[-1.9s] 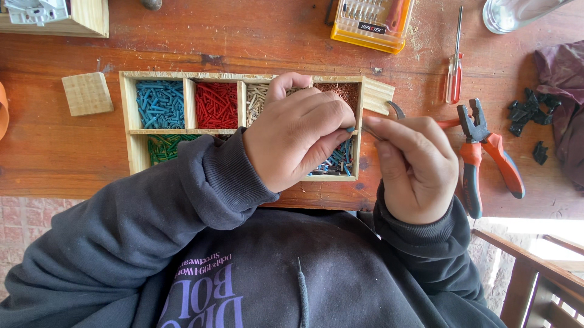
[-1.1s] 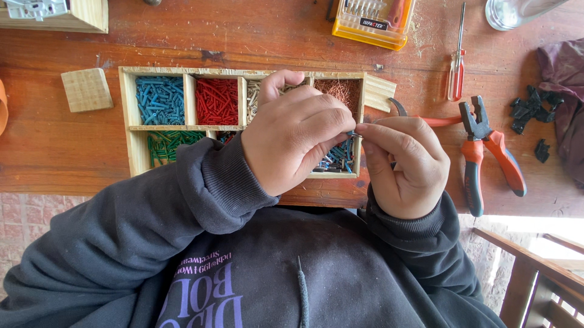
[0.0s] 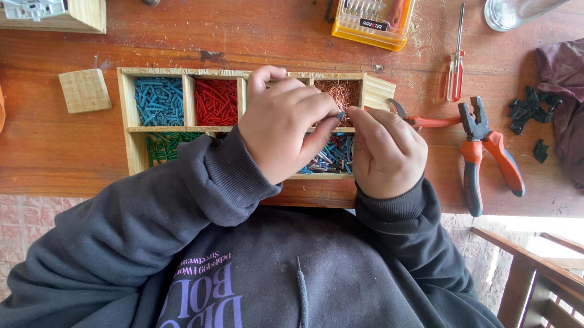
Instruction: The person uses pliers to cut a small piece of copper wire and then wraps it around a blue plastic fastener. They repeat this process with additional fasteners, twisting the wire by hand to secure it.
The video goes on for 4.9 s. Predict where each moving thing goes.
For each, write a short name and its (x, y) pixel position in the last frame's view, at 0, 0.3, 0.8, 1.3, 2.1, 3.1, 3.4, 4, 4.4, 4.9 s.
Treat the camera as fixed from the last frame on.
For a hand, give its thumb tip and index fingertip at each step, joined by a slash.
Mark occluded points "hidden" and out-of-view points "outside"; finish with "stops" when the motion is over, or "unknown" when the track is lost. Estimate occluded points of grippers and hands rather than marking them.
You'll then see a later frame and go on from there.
short blue insulated wire piece: (339, 115) (335, 110) (331, 111) (329, 115) (341, 136) (343, 144) hidden hidden hidden (353, 158)
metal tweezers: (352, 119) (341, 109) (338, 108) (349, 106) (363, 141) hidden hidden hidden (374, 132) hidden
left hand: (337, 115)/(333, 117) (330, 109)/(325, 112) (322, 110)/(318, 116) (322, 111)/(318, 119) (335, 130)/(346, 147) (339, 141)/(340, 144) (341, 142)/(343, 141) (343, 122)/(343, 132) (350, 135)/(359, 142) (348, 151)/(359, 155)
right hand: (365, 122)/(352, 109) (360, 120)/(346, 105) (353, 119)/(342, 107) (361, 112)/(353, 108) (371, 141)/(364, 130) (372, 148)/(360, 142) (373, 146)/(360, 143) (364, 140)/(359, 138) (390, 145)/(370, 134) (377, 159)/(367, 151)

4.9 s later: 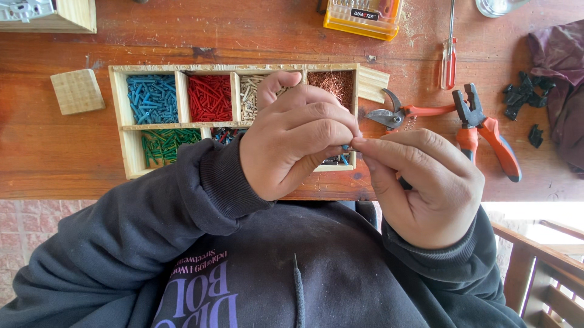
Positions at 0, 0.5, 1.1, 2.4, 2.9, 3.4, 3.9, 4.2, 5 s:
short blue insulated wire piece: (346, 148) (348, 147) hidden (351, 138) (349, 130) hidden hidden hidden hidden
metal tweezers: hidden hidden hidden (361, 139) hidden hidden hidden (354, 115) (354, 117)
left hand: (340, 140)/(352, 144) (343, 140)/(352, 144) (340, 125)/(347, 133) (347, 131)/(354, 140) (345, 128)/(350, 133) (345, 126)/(344, 132) (342, 109)/(346, 115) (350, 111)/(339, 110) (339, 98)/(343, 108)
right hand: (370, 147)/(360, 140) (374, 146)/(361, 143) (375, 150)/(355, 133) (373, 138)/(363, 133) (371, 131)/(356, 124) (372, 143)/(354, 129) (375, 130)/(357, 116) (371, 122)/(349, 108) (370, 120)/(357, 115)

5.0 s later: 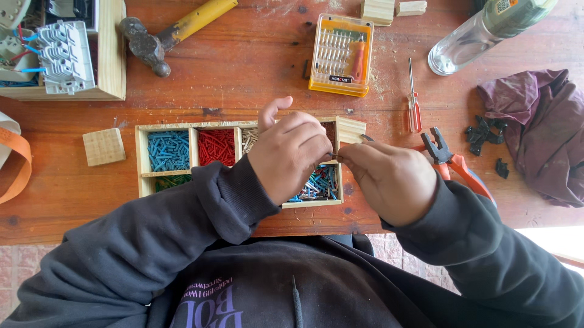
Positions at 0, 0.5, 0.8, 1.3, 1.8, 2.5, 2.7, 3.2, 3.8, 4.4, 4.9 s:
metal tweezers: (338, 158) (338, 153) (338, 150) (339, 146) (321, 142) (344, 146) (352, 148) (324, 170) (338, 149) (329, 179) (342, 157)
left hand: (324, 143)/(327, 151) (325, 143)/(322, 152) (336, 141)/(328, 143) (314, 113)/(322, 112) (316, 126)/(320, 128) (330, 140)/(336, 131) (324, 136)/(331, 133) (321, 136)/(323, 139) (325, 136)/(328, 132) (325, 140)/(329, 146) (325, 134)/(329, 132)
right hand: (351, 160)/(340, 156) (342, 157)/(341, 150) (359, 152)/(356, 148) (340, 150)/(333, 141) (318, 143)/(318, 138) (334, 138)/(328, 152) (327, 140)/(321, 158) (326, 147)/(330, 148) (340, 135)/(323, 163) (326, 150)/(333, 154) (344, 137)/(321, 167)

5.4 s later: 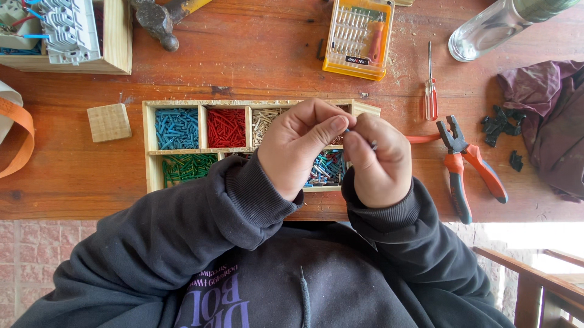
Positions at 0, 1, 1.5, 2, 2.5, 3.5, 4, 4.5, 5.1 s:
short blue insulated wire piece: hidden hidden (347, 132) (356, 132) (347, 128) (345, 127) (345, 126) (329, 117) (313, 106)
metal tweezers: (373, 146) (374, 116) (345, 161) (379, 148) (389, 130) (357, 161) (352, 159) (350, 162) (343, 131)
left hand: (340, 118)/(349, 124) (351, 107)/(355, 114) (350, 111)/(345, 127) (354, 121)/(355, 123) (356, 132)/(361, 123) (349, 116)/(348, 127) (344, 112)/(343, 120) (333, 104)/(337, 118) (307, 93)/(313, 102)
right hand: (346, 131)/(346, 155) (351, 112)/(347, 139) (346, 141)/(357, 139) (377, 129)/(351, 162) (370, 128)/(358, 149) (349, 130)/(352, 143) (344, 131)/(352, 142) (341, 137)/(350, 148) (334, 130)/(344, 130)

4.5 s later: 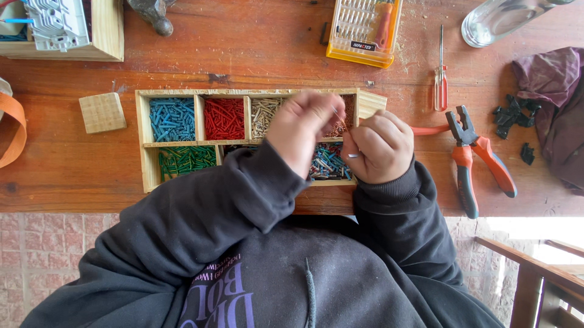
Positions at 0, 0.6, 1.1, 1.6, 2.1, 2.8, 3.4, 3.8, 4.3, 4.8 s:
short blue insulated wire piece: (333, 108) (315, 96) (331, 100) (336, 102) (340, 110) (321, 97) (335, 108) (336, 109) (328, 102) (319, 134)
metal tweezers: (354, 156) (346, 123) (353, 112) (357, 117) (349, 114) (353, 118) (353, 118) (348, 115) (350, 116) (357, 121)
left hand: (336, 94)/(341, 110) (309, 83)/(315, 91) (327, 89)/(337, 90) (331, 93)/(341, 83) (335, 104)/(337, 92) (323, 99)/(320, 83) (331, 104)/(329, 98) (332, 104)/(329, 98) (323, 101)/(322, 94) (314, 133)/(312, 129)
right hand: (345, 130)/(354, 141) (338, 121)/(347, 121) (359, 114)/(344, 94) (349, 116)/(353, 103) (349, 114)/(348, 106) (359, 118)/(356, 115) (351, 118)/(344, 106) (354, 118)/(346, 109) (353, 118)/(351, 111) (355, 118)/(352, 115)

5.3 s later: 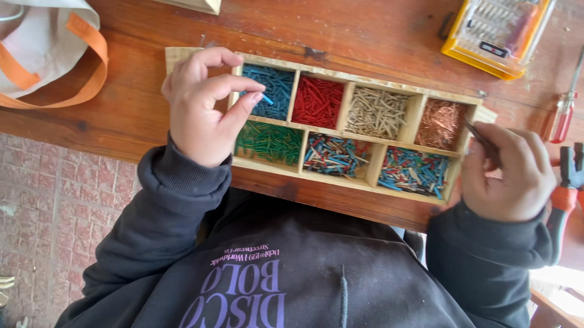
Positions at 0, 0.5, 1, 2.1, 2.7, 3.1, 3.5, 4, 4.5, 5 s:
metal tweezers: (485, 143) (438, 158) (386, 168) (371, 173) (442, 169) (437, 164) (447, 156) (443, 145) (430, 132) (430, 126)
short blue insulated wire piece: hidden hidden hidden (347, 164) (405, 143) (436, 149) (451, 152) (444, 145) (427, 137) (423, 133)
left hand: (259, 90)/(258, 91) (226, 106)/(259, 96) (221, 98)/(241, 98) (333, 175)/(339, 144) (396, 147)/(387, 141) (425, 154)/(412, 149) (439, 152)/(434, 152) (446, 140)/(454, 142) (430, 140)/(426, 141) (421, 135)/(416, 139)
right hand: (482, 141)/(480, 127) (452, 156)/(453, 141) (392, 173)/(384, 156) (386, 176)/(382, 166) (459, 172)/(440, 165) (450, 175)/(425, 165) (454, 170)/(440, 160) (445, 151)/(440, 158) (433, 144)/(436, 156) (431, 138)/(437, 156)

